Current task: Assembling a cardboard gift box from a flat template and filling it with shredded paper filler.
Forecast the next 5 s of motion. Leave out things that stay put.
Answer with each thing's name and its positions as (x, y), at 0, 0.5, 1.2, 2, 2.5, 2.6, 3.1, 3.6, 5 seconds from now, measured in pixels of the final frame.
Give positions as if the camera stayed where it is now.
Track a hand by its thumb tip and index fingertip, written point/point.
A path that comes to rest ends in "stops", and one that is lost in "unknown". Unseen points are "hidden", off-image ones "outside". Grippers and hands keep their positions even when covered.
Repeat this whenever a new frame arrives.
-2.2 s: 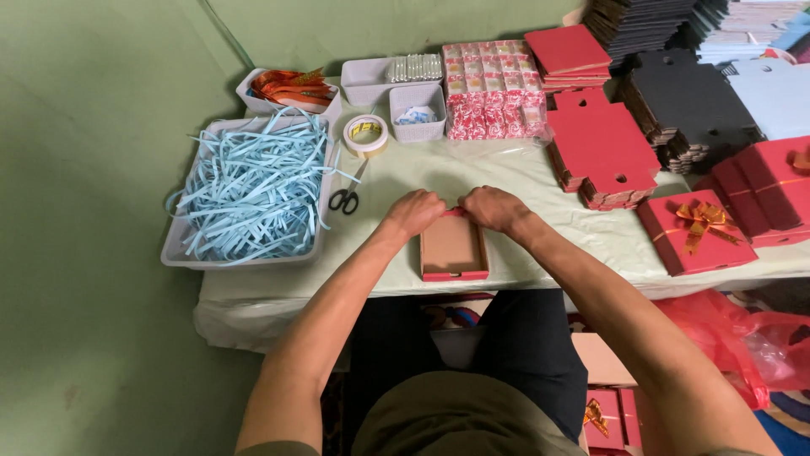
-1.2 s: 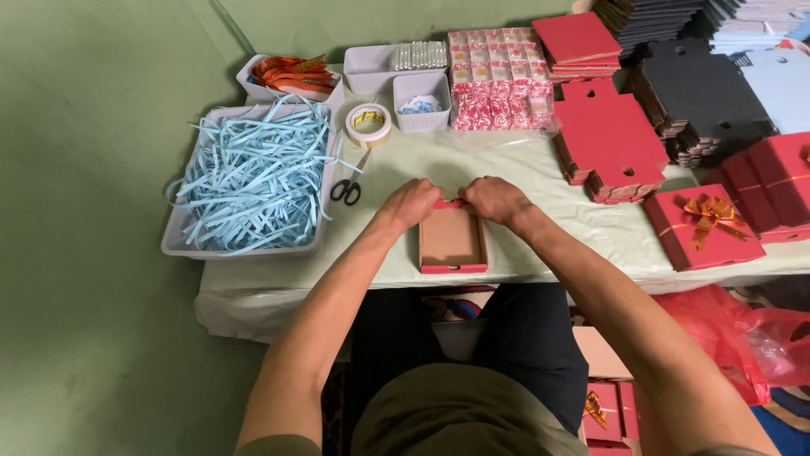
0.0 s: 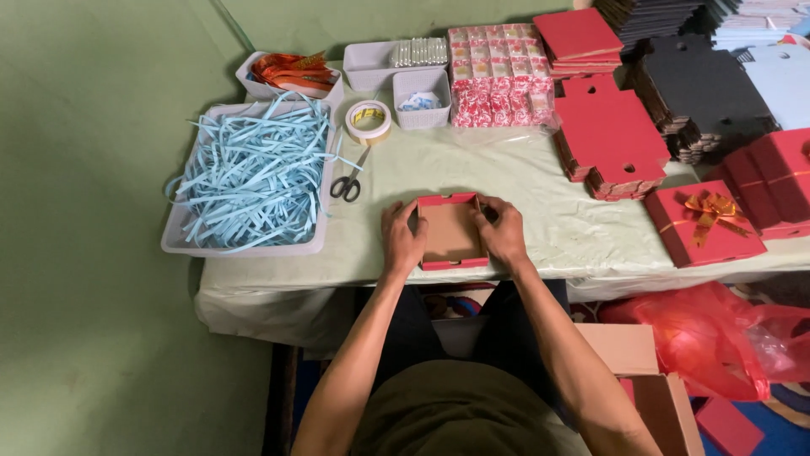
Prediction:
red cardboard box tray: (451, 231) (453, 229) (435, 232) (437, 223) (442, 222) (446, 219) (449, 218) (450, 218) (455, 214)
red cardboard box sleeve: (577, 34) (577, 34) (577, 34) (577, 34) (577, 34) (577, 34) (577, 34) (577, 34) (589, 20)
left hand: (423, 220)/(415, 202) (424, 217)/(417, 198) (414, 222)/(383, 215) (411, 272)/(395, 191) (424, 273)/(403, 195) (425, 274)/(403, 189) (430, 265)/(410, 192) (430, 263)/(414, 190) (445, 250)/(414, 188)
right hand: (471, 212)/(475, 197) (472, 207)/(477, 191) (428, 281)/(476, 208) (467, 273)/(474, 193) (477, 265)/(476, 194) (476, 261)/(482, 187) (454, 237)/(484, 187) (453, 236)/(485, 189) (566, 63)/(567, 49)

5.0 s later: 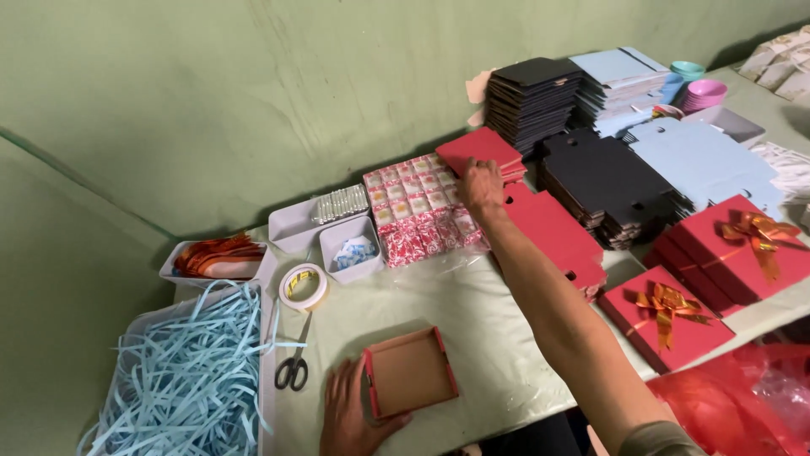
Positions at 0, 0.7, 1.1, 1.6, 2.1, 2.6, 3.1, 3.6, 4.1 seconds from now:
red cardboard box tray: (410, 372) (404, 368) (376, 371) (329, 412) stops
red cardboard box sleeve: (478, 152) (462, 170) (433, 246) (408, 385) (412, 396) (405, 422) (410, 417) (411, 415) (401, 413)
left hand: (410, 417)/(359, 355) (405, 411)/(362, 354) (372, 412)/(351, 373) (422, 433)/(357, 342) (450, 439)/(402, 312) (448, 444)/(400, 318) (447, 443)/(410, 325) (451, 437)/(405, 320) (440, 427)/(391, 319)
right hand: (475, 184)/(471, 170) (470, 189)/(477, 177) (475, 289)/(483, 249) (443, 420)/(443, 380) (442, 432)/(440, 393) (450, 371)/(445, 350) (421, 364)/(423, 346) (434, 359)/(431, 341) (429, 365)/(418, 351)

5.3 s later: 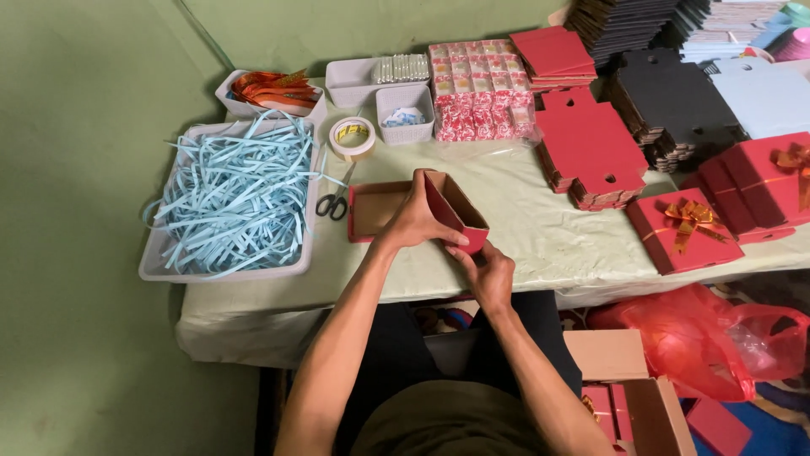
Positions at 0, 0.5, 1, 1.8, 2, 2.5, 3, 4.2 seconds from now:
left hand: (464, 242)/(437, 182) (422, 161)/(433, 167) (420, 154)/(439, 193) (451, 166)/(470, 171) (448, 164)/(458, 161) (433, 209)/(441, 197) (450, 231)/(433, 206) (340, 246)/(333, 242)
right hand: (446, 252)/(465, 253) (449, 254)/(467, 261) (455, 250)/(464, 266) (439, 252)/(473, 231) (441, 252)/(470, 230) (492, 234)/(499, 193) (477, 244)/(499, 210) (395, 256)/(393, 241)

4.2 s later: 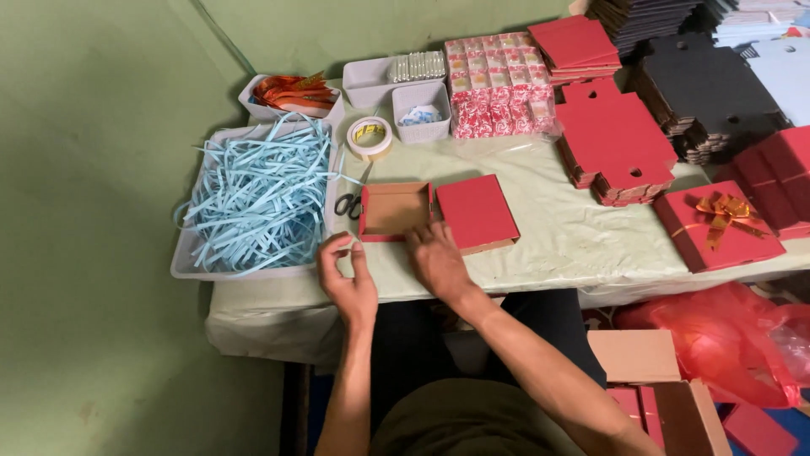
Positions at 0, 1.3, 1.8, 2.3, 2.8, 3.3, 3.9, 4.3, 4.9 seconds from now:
red cardboard box tray: (395, 212) (491, 267) (509, 238) (501, 226) (491, 218) (491, 220) (489, 220) (484, 226) (484, 228)
red cardboard box sleeve: (476, 213) (429, 205) (407, 213) (412, 211) (416, 212) stops
left hand: (356, 243)/(349, 239) (435, 206)/(398, 185) (421, 226)/(380, 179) (422, 254)/(438, 181) (428, 253)/(438, 181) (430, 254)/(440, 184) stops
right hand: (412, 253)/(409, 238) (517, 305)/(514, 300) (520, 274)/(524, 244) (468, 263)/(488, 197) (458, 250)/(482, 190) (461, 252)/(479, 193) (460, 253)/(479, 192) (462, 259)/(470, 197) (454, 261)/(467, 195)

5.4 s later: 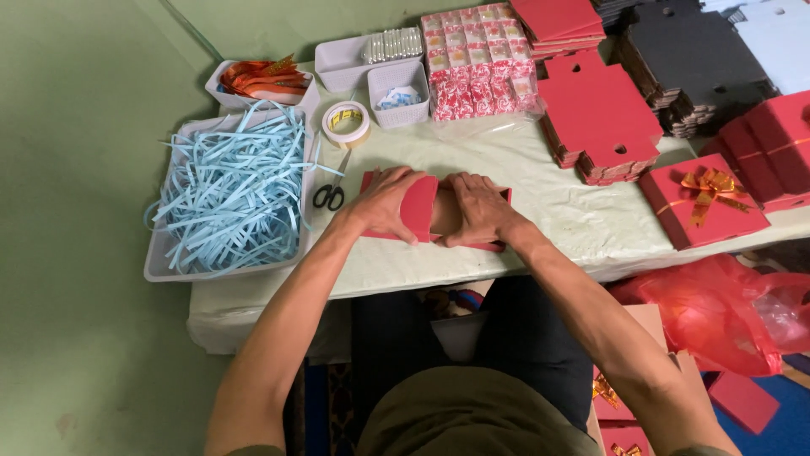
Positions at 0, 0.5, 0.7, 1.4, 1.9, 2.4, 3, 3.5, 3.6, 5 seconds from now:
red cardboard box tray: (468, 214) (468, 213) (467, 215) (468, 212) (463, 214) (464, 214) (469, 218) (458, 225) (453, 227) (443, 230)
red cardboard box sleeve: (399, 206) (400, 206) (401, 206) (401, 205) (400, 206) (403, 205) (413, 192) (423, 174) stops
left hand: (417, 248)/(424, 173) (423, 246)/(381, 165) (422, 246)/(384, 164) (419, 247)/(389, 173) (421, 244)/(391, 172) (419, 246)/(394, 174) (423, 234)/(403, 165) (420, 201)/(399, 183) (427, 205)/(402, 179) (279, 184)/(275, 160)
right hand: (442, 248)/(444, 185) (443, 249)/(444, 184) (441, 247)/(443, 186) (440, 247)/(445, 183) (438, 247)/(441, 181) (437, 244)/(442, 179) (436, 240)/(454, 176) (427, 207)/(479, 178) (430, 217)/(476, 186) (454, 234)/(480, 205)

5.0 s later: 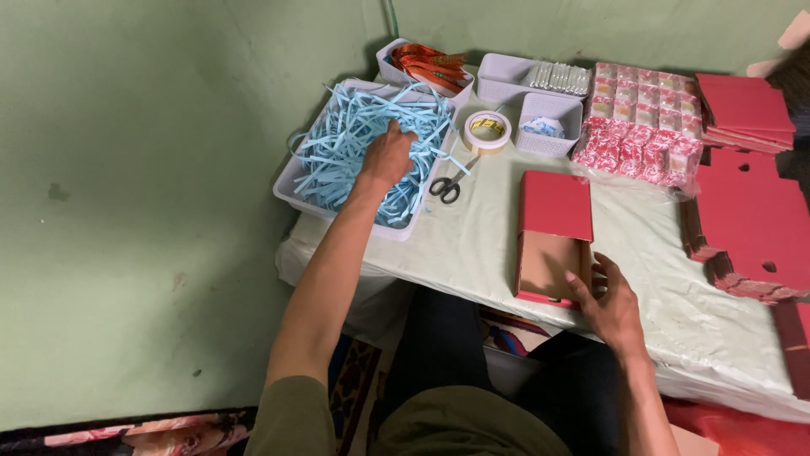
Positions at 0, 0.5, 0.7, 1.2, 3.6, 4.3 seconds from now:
bunch of light blue shredded paper: (397, 124) (397, 129) (394, 122) (383, 120) hidden (403, 72)
left hand: (407, 161)/(414, 139) (390, 141)/(392, 133) (386, 132)/(386, 121) (372, 128)/(368, 108) unknown
right hand: (565, 272)/(597, 257) (567, 275)/(599, 259) (567, 276)/(598, 260) (573, 270)/(599, 249) (424, 195)/(424, 190) (406, 76)/(416, 67)

